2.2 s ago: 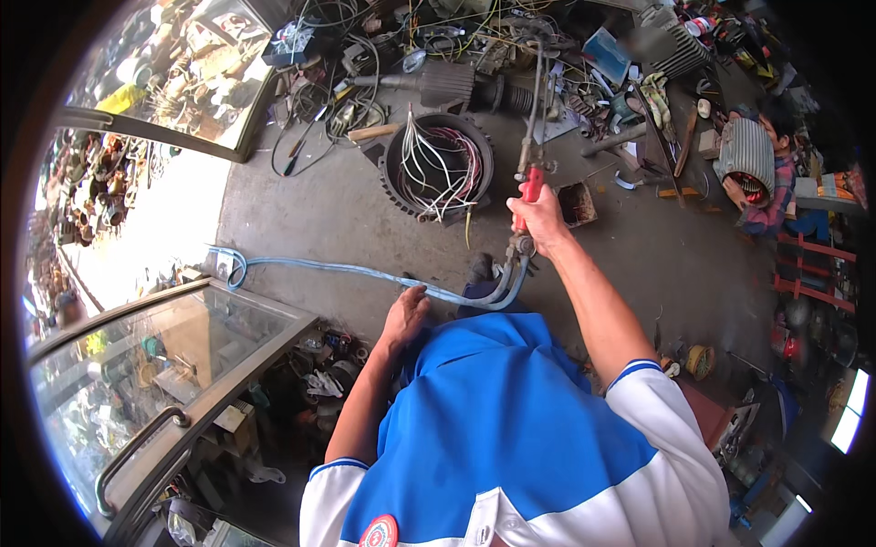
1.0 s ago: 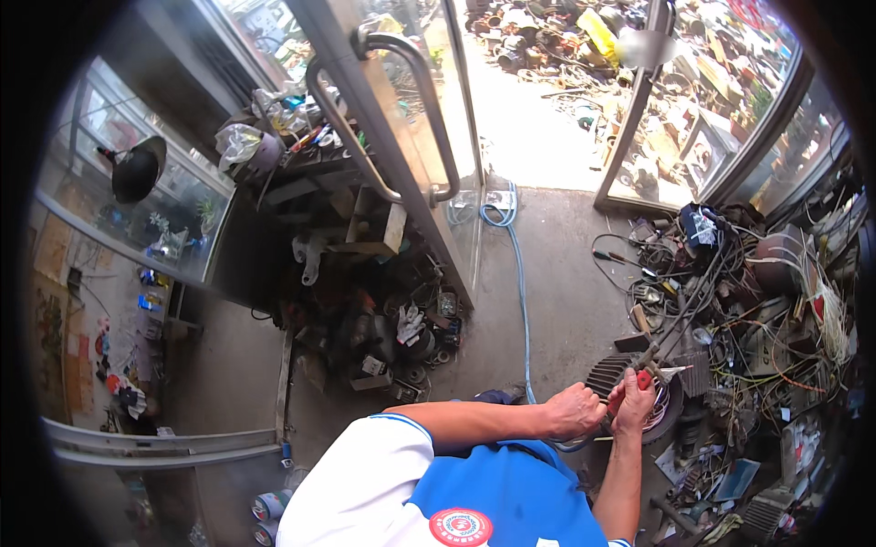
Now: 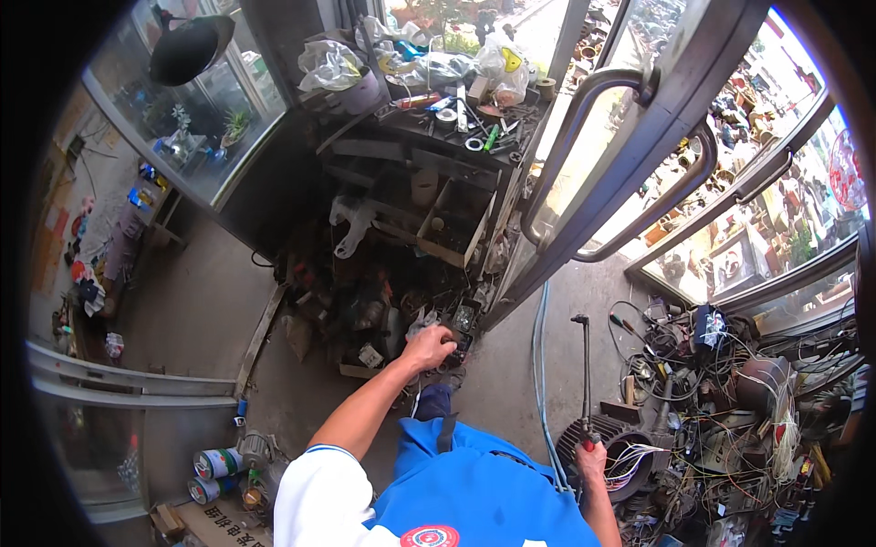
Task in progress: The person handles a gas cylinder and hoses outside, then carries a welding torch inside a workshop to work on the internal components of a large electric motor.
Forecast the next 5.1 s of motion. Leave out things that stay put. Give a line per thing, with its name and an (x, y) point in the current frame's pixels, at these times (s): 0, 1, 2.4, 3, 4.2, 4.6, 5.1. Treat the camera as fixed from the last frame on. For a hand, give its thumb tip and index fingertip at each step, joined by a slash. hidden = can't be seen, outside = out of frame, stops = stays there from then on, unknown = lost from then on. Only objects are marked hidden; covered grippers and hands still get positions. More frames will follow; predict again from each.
red-handled welding torch: (587, 403) (558, 415) (519, 415) (496, 384) (434, 344) (438, 346) (423, 346)
blue twin gas hose: (539, 362) (518, 366) (516, 351) (482, 342) (451, 321) (461, 328) (471, 319)
green lighter: (491, 137) hidden (352, 385) (358, 323) (447, 366) (445, 376) (446, 382)
left hand: (453, 345)/(448, 338) (495, 139)/(495, 129) (366, 383)/(363, 389) (370, 327)/(370, 330) (445, 372)/(455, 364) (441, 376)/(448, 372) (443, 373)/(447, 359)
right hand: (579, 445)/(582, 444) (540, 452)/(546, 452) (535, 447)/(547, 443) (501, 425)/(515, 423) (449, 382)/(460, 366) (452, 391)/(461, 374) (443, 392)/(453, 403)

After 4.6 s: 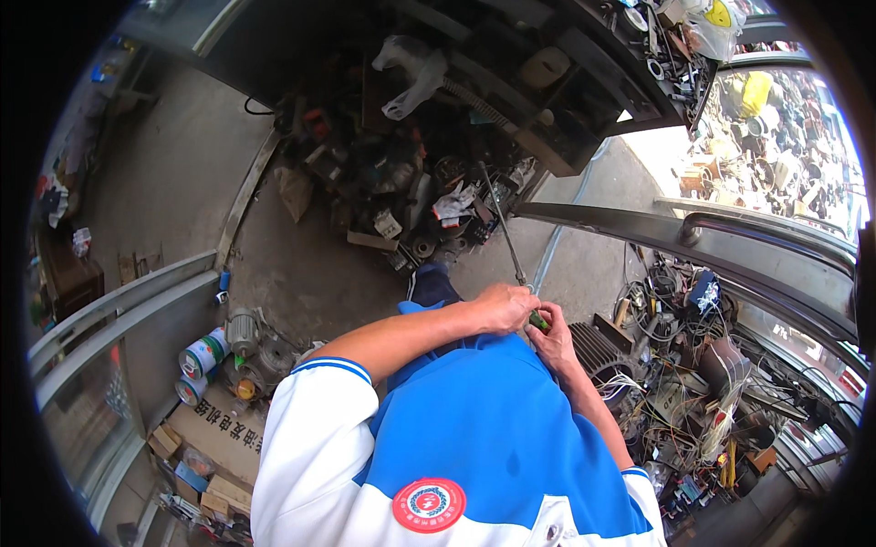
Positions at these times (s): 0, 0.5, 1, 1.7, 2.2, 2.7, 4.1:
red-handled welding torch: (517, 267) (504, 267) (528, 298) (525, 301) (530, 298) (523, 285) (541, 315)
blue twin gas hose: (549, 254) (565, 251) (571, 263) (572, 258) (574, 258) (568, 272) (570, 268)
green lighter: (538, 321) (537, 329) (539, 335) (538, 343) (540, 337) hidden (550, 338)
left hand: (525, 313)/(531, 308) (534, 316)/(539, 298) (512, 258)/(519, 253) unknown
right hand: (527, 326)/(537, 306) (523, 330)/(525, 338) (530, 342)/(532, 340) (528, 350)/(531, 351) (532, 344)/(534, 345) (529, 341)/(533, 335) (545, 349)/(549, 347)

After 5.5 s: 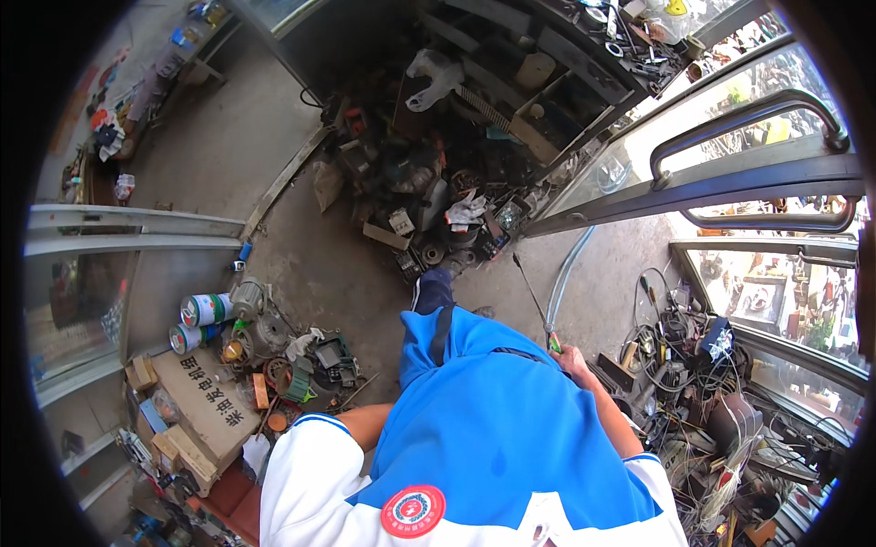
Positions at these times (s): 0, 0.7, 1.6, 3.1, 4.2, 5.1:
red-handled welding torch: (545, 323) (529, 310) (525, 306) (521, 307) (521, 302) (527, 297)
blue twin gas hose: (565, 273) (553, 267) (552, 261) (552, 259) (539, 257) (545, 261)
green lighter: (556, 346) (541, 335) (535, 338) (533, 335) (538, 330) (543, 322)
left hand: (415, 397)/(414, 390) (389, 360)/(390, 354) (396, 280)/(396, 283) (390, 286)/(391, 287) (389, 295)/(390, 296) (390, 305)/(390, 306)
right hand: (551, 354)/(551, 358) (534, 343)/(538, 350) (527, 343)/(531, 351) (526, 342)/(530, 350) (530, 335)/(538, 344) (535, 327)/(541, 342)

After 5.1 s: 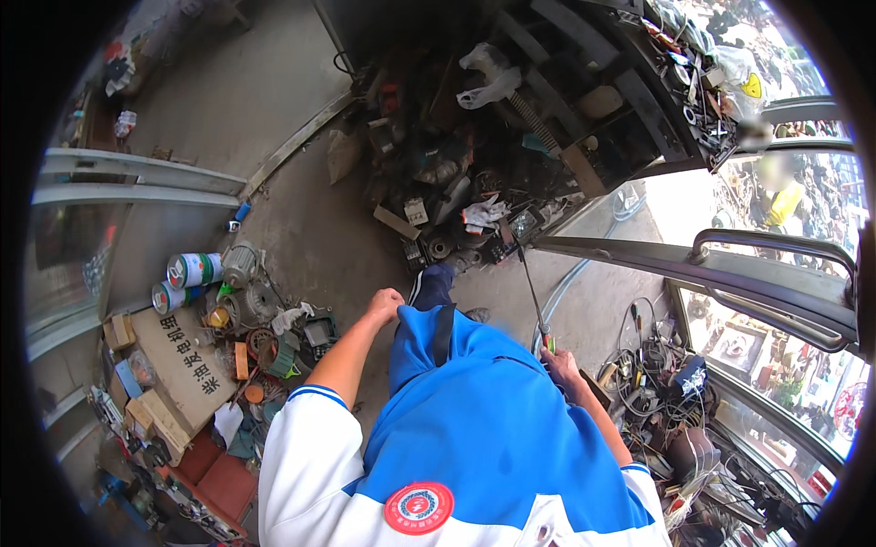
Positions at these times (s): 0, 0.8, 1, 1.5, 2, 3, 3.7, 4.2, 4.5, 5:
red-handled welding torch: (539, 317) (535, 324) (532, 323) (518, 318) (513, 317) (516, 303) (513, 310) (513, 306) (515, 320) (514, 333)
blue twin gas hose: (563, 287) (570, 284) (569, 283) (559, 277) (554, 276) (554, 268) (544, 262) (532, 265) (528, 272) (534, 282)
green lighter: (550, 345) (542, 351) (537, 352) (524, 355) (517, 353) (521, 341) (520, 340) (525, 338) (527, 348) (527, 363)
translucent white plastic bag: (490, 75) (490, 75) (490, 75) (490, 75) (495, 68) (502, 57) (500, 64) stops
left hand: (401, 303)/(400, 303) (399, 285)/(400, 287) (400, 270)/(400, 271) (436, 134)/(423, 113) (483, 71)/(478, 71) (508, 74)/(521, 64) (459, 181)/(450, 167) (423, 286)/(418, 282) (419, 323)/(414, 330) (423, 335)/(417, 333)
right hand: (543, 348)/(545, 363) (535, 354)/(534, 366) (530, 355)/(529, 367) (515, 356)/(517, 368) (509, 355)/(512, 366) (513, 340)/(515, 356) (511, 341)/(517, 355) (516, 339)/(522, 354) (518, 350)/(522, 364) (519, 367)/(523, 378)

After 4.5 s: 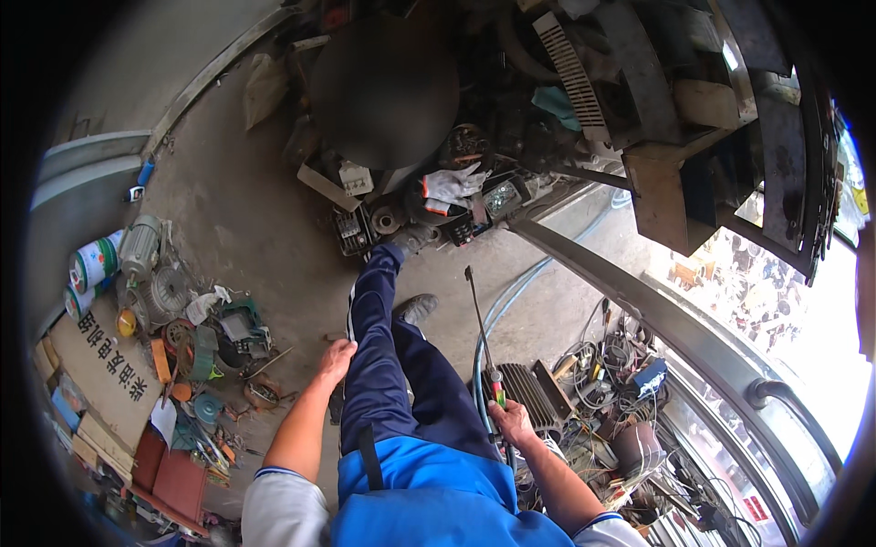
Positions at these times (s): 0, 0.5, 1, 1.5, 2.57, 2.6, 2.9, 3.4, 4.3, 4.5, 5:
red-handled welding torch: (487, 357) (482, 367) (490, 377) (507, 381) (513, 375) (512, 374) (513, 372) (510, 368) (491, 323) (481, 323) (489, 307)
blue twin gas hose: (512, 291) (516, 302) (537, 318) (574, 324) (591, 342) (591, 341) (581, 334) (549, 303) (517, 259) (512, 273) (519, 250)
green lighter: (500, 398) (496, 407) (500, 416) (511, 418) (510, 402) (510, 402) (510, 402) (520, 410) (506, 370) (489, 377) hidden
left hand: (356, 343)/(350, 346) (362, 353)/(354, 346) (360, 345)/(358, 354) (346, 347)/(348, 349) (339, 343)/(333, 360) (341, 344)/(334, 362) (342, 333)/(336, 353) (355, 245)/(355, 246) (448, 45)/(448, 47) (461, 43)/(466, 45) (452, 10)/(456, 7)
right hand: (489, 402)/(491, 415) (487, 414)/(489, 422) (490, 421)/(492, 427) (502, 424)/(498, 430) (500, 412)/(492, 411) (501, 411)/(494, 412) (503, 411)/(496, 415) (510, 416)/(509, 426) (494, 373)/(498, 389) (476, 374)/(478, 377) (490, 363)/(495, 364)

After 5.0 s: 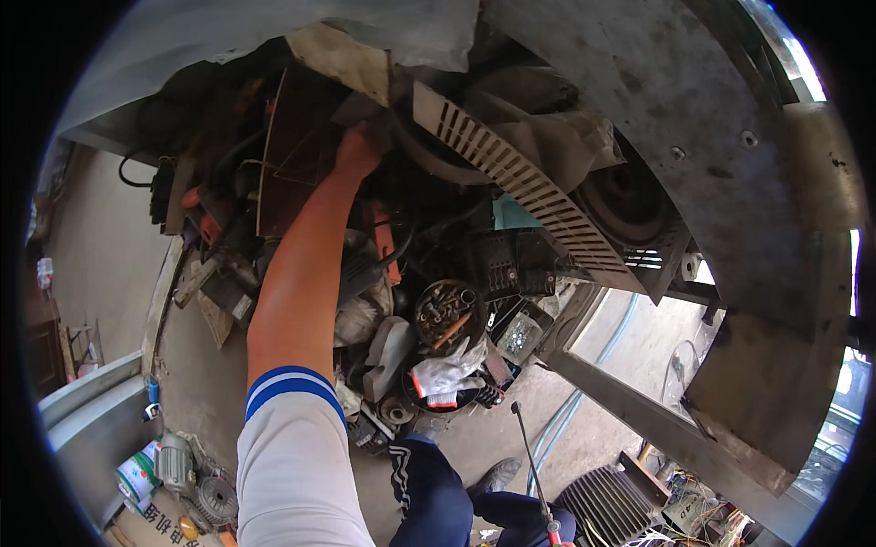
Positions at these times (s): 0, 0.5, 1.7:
thin brass welding rod: (285, 172) (285, 172) (358, 159)
left hand: (376, 133)/(379, 125) (389, 122)/(385, 113) (345, 195)/(336, 192)

